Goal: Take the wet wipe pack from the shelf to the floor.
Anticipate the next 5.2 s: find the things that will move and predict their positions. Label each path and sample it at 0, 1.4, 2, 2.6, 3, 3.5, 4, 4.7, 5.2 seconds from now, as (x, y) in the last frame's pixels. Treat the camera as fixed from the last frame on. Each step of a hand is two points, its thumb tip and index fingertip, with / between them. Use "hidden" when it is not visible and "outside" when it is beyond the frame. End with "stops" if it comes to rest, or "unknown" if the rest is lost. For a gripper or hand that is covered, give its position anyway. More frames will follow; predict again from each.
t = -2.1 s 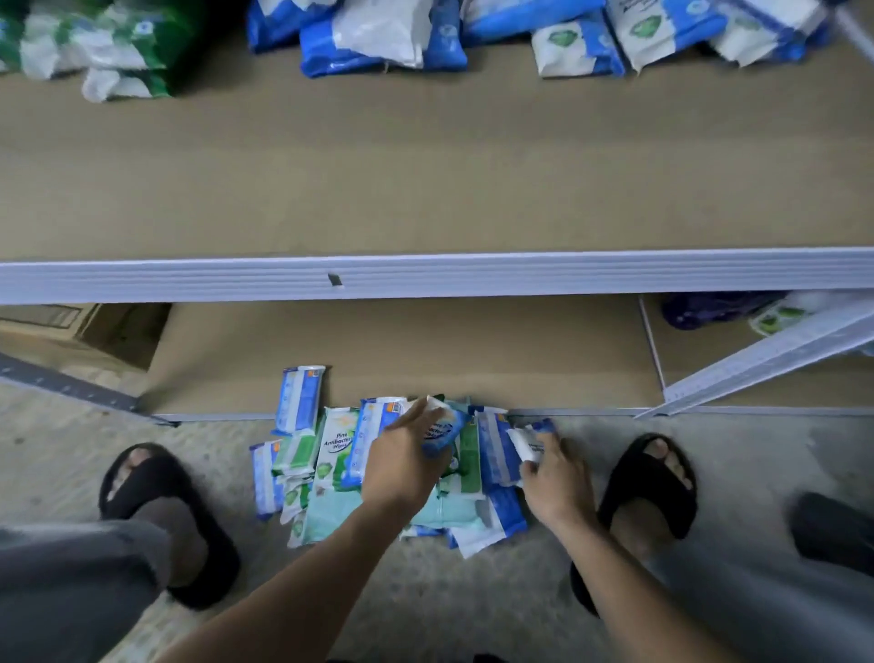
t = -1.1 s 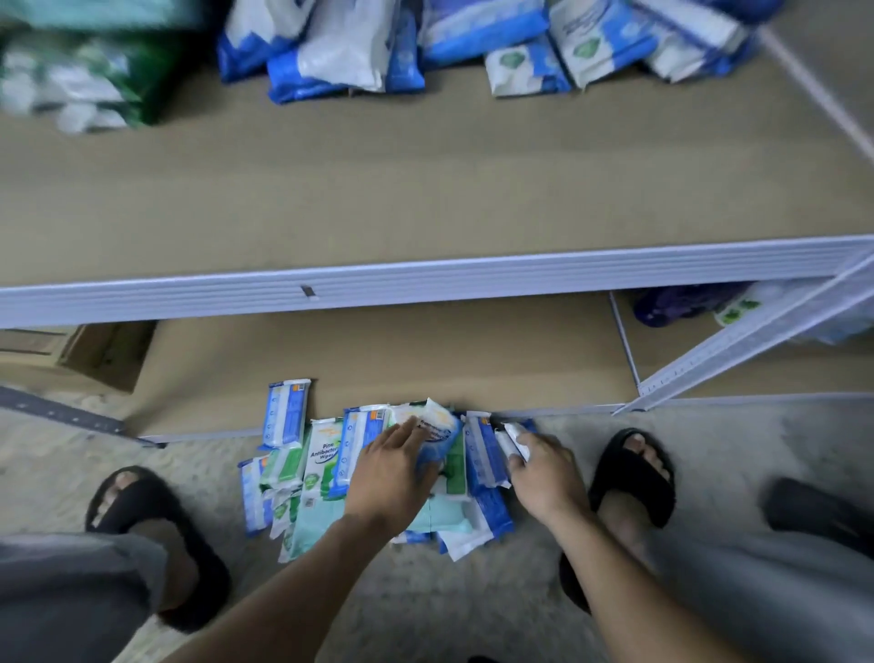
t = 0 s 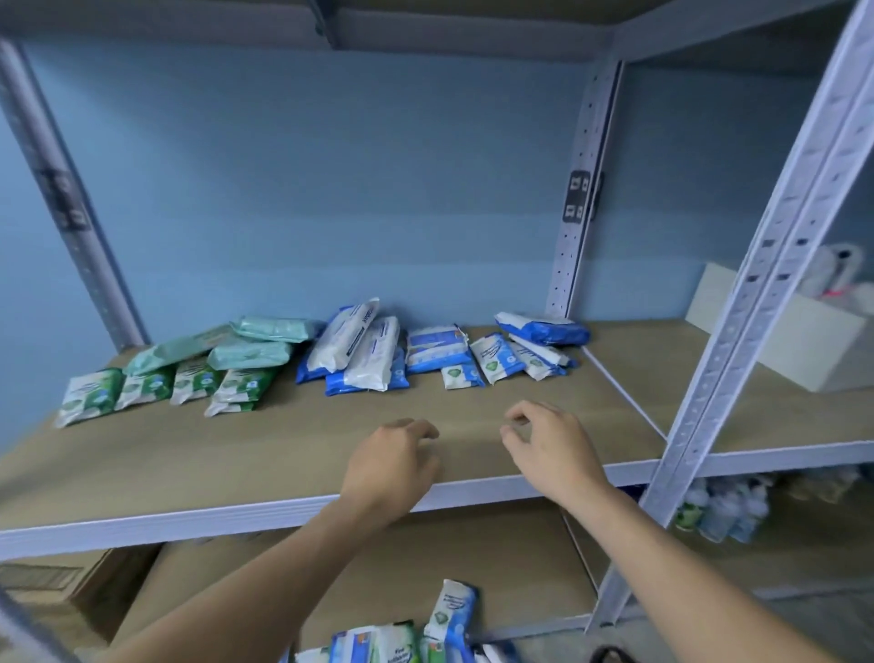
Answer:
small blue and white wipe pack: (462, 373) (457, 383) (450, 431) (440, 435) (445, 428) (442, 464) (405, 589) (391, 652) (394, 658)
small blue and white wipe pack: (496, 357) (494, 375) (501, 427) (507, 434) (496, 426) (491, 459) (473, 582) outside outside
small blue wipe pack with white stripe: (437, 355) (437, 355) (442, 396) (435, 393) stops
left hand: (431, 453)/(438, 432) (443, 389)/(448, 377) (415, 443)/(433, 427) (452, 443)/(433, 432) (456, 440)/(447, 415) (453, 487)/(444, 453) (407, 630)/(410, 584) (400, 659)/(395, 632) outside/(395, 636)
right hand: (507, 425)/(507, 418) (513, 393)/(513, 388) (524, 450)/(520, 450) (529, 433)/(531, 421) (512, 445)/(507, 416) (496, 502)/(497, 461) (474, 631)/(479, 580) outside/(476, 656) outside/(480, 662)

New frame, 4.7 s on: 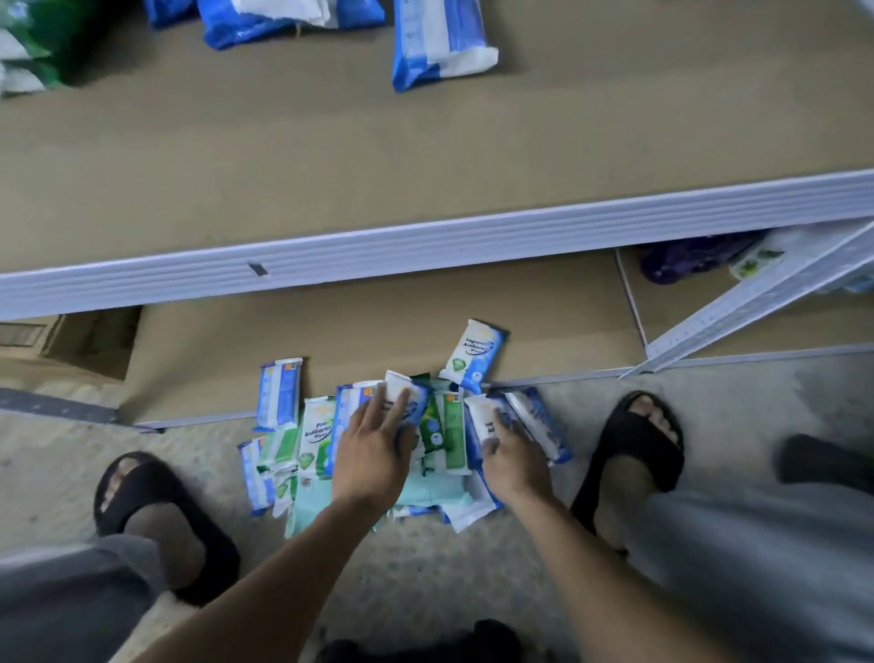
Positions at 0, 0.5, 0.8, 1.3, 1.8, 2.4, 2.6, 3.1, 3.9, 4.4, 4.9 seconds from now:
small blue and white wipe pack: (404, 402) (408, 405) (401, 419) (387, 415) stops
small blue wipe pack with white stripe: (441, 38) (441, 38) (441, 38) (441, 38) (441, 38) (428, 19) (440, 27) (450, 34) (429, 93) (388, 126) (364, 217)
small green and white wipe pack: (41, 34) (41, 34) (41, 34) (41, 34) (41, 34) (60, 37) (90, 43) (88, 40) (147, 122) (214, 124) (252, 199)
left hand: (409, 421)/(404, 391) (416, 433)/(404, 394) (396, 464)/(384, 423) (291, 457)/(300, 400) outside/(0, 159) (12, 77)/outside (50, 73)/(33, 17) (55, 61)/(50, 51) (60, 134)/(51, 139) (173, 123)/(134, 65) (189, 249)/(177, 156)
right hand: (492, 435)/(496, 406) (499, 440)/(501, 412) (485, 448)/(491, 423) (342, 424)/(350, 357) (231, 174)/(252, 98) (366, 93)/(386, 29) (374, 80)/(391, 26) (407, 69)/(399, 38) (365, 123)/(360, 41) (321, 132)/(322, 42) (293, 265)/(289, 184)

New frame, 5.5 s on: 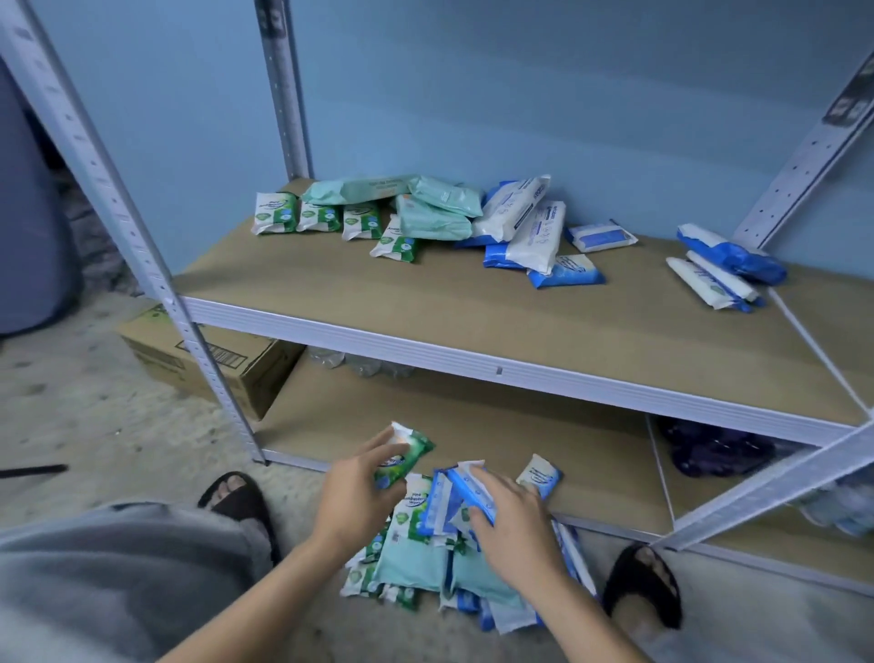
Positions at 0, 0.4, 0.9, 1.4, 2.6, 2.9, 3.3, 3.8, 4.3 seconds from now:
small blue wipe pack with white stripe: (472, 491) (453, 505) (420, 501) (420, 504) (417, 490) stops
small green and white wipe pack: (402, 454) (351, 515) (341, 513) stops
small green and white wipe pack: (276, 213) (276, 213) (276, 213) (276, 213) (276, 213) (276, 213) (276, 213) (275, 213) (276, 238)
left hand: (402, 486)/(410, 449) (356, 527)/(351, 503) (344, 523)/(344, 507) (347, 518)/(345, 516) (327, 313)/(325, 296) (317, 281)/(313, 265) (284, 251)/(276, 224) (255, 232)/(260, 220) (253, 258)/(266, 242)
right hand: (478, 501)/(471, 459) (451, 507)/(447, 475) (403, 508)/(407, 482) (396, 514)/(403, 483) (424, 318)/(429, 299) (422, 291)/(427, 274) (402, 265)/(406, 245) (411, 259)/(408, 255) (423, 275)/(411, 258)

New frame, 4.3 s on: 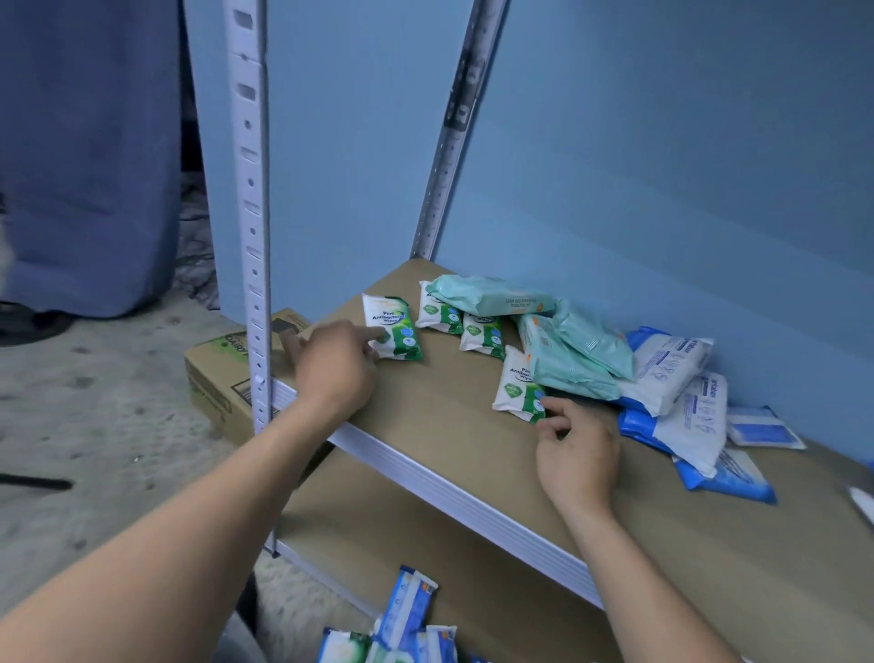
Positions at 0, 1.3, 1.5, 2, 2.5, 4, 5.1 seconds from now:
small green and white wipe pack: (392, 328) (432, 361) (444, 374) (494, 473) outside outside outside
small green and white wipe pack: (520, 387) (538, 435) (537, 435) (554, 500) outside outside outside
left hand: (363, 347)/(381, 331) (439, 376)/(433, 349) (449, 391)/(451, 365) (499, 512)/(520, 459) outside outside outside
right hand: (553, 427)/(542, 400) (536, 445)/(552, 411) (538, 446)/(552, 412) (564, 530)/(584, 481) outside outside outside

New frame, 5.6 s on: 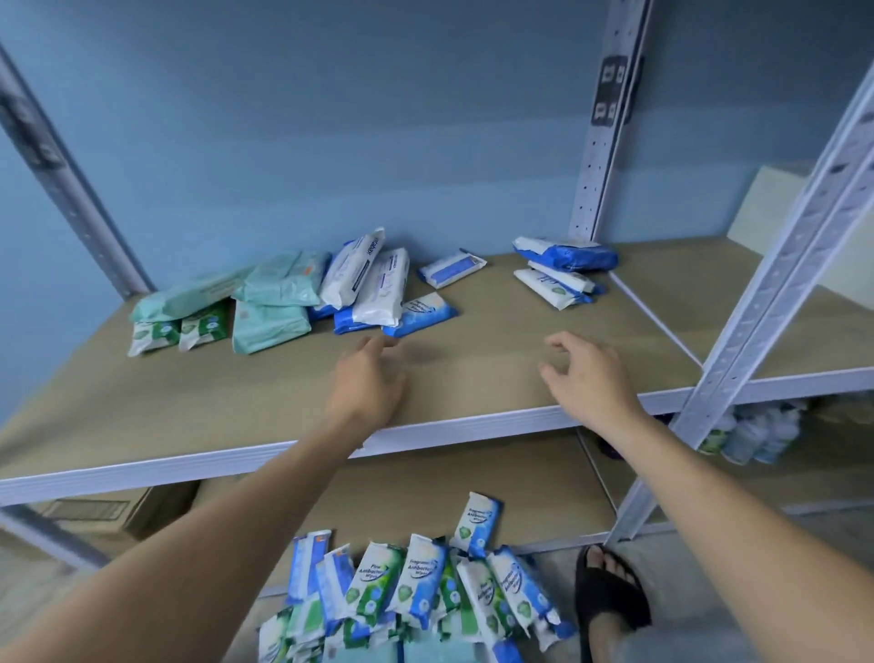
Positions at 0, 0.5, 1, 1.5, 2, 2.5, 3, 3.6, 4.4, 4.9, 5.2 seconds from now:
small blue and white wipe pack: (419, 314) (419, 314) (431, 317) (454, 339) (451, 345) (453, 347) (433, 383) (371, 535) (353, 580) (347, 573) (341, 568)
small blue and white wipe pack: (546, 288) (547, 289) (544, 289) (530, 300) (527, 308) (528, 316) (511, 368) (460, 508) (493, 591) (498, 580) (488, 565)
left hand: (401, 373)/(395, 344) (399, 331)/(392, 331) (416, 341)/(415, 345) (451, 352)/(437, 335) (445, 353)/(442, 321) (452, 355)/(454, 318) (439, 396)/(430, 363) (372, 562)/(365, 528) (359, 588)/(352, 558) (358, 596)/(344, 564) (350, 598)/(340, 565)
right hand: (548, 365)/(547, 344) (563, 313)/(570, 302) (564, 311)/(564, 313) (535, 309)/(548, 306) (527, 314)/(540, 293) (526, 319)/(531, 292) (508, 381)/(519, 348) (432, 549)/(450, 498) (458, 585)/(469, 556) (453, 590)/(468, 566) (435, 577)/(449, 552)

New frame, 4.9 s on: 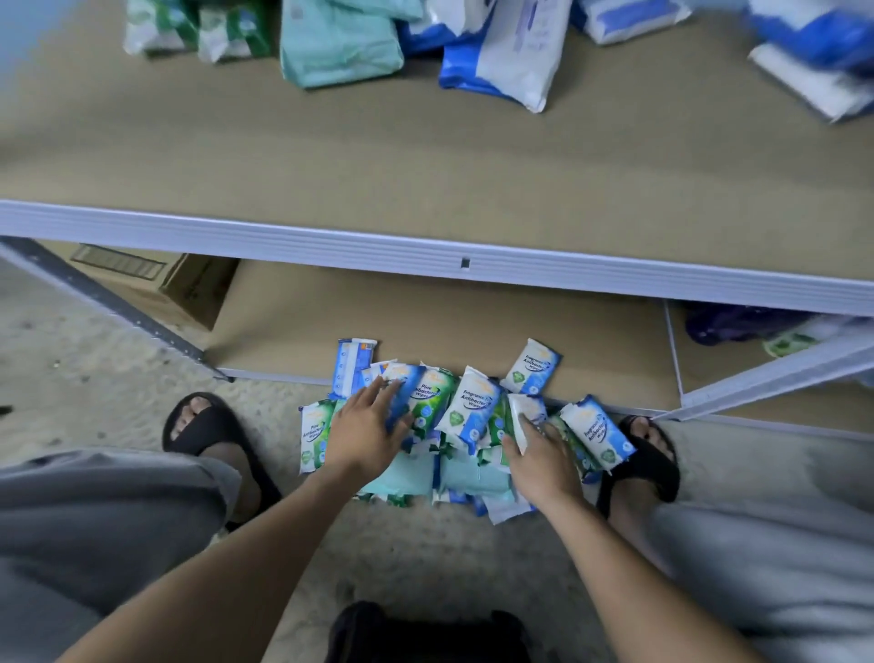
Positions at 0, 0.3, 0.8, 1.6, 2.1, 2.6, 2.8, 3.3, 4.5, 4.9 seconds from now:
small blue and white wipe pack: (392, 385) (391, 379) (383, 360) (371, 329) stops
large mint green wipe pack: (341, 44) (341, 44) (341, 44) (341, 44) (334, 27) (307, 74) (287, 92) (255, 95) (176, 124) (132, 136)
large blue and white wipe pack: (512, 52) (512, 52) (512, 52) (501, 11) (502, 18) (540, 71) (556, 97) (565, 114) (563, 119) (565, 151)
left hand: (408, 414)/(394, 380) (407, 420)/(396, 384) (383, 388)/(381, 332) (298, 107)/(281, 54) (272, 71)/(280, 39) (223, 120)/(250, 66) (194, 139)/(230, 87) (229, 111)/(221, 82) (222, 164)/(127, 51) (194, 201)/(79, 91)
right hand: (506, 432)/(522, 411) (501, 423)/(516, 400) (478, 335)/(487, 304) (503, 95)/(524, 50) (531, 86)/(527, 88) (583, 143)/(579, 144) (599, 171)/(599, 174) (533, 128)/(590, 99) (525, 140)/(583, 113) (531, 183)/(573, 156)

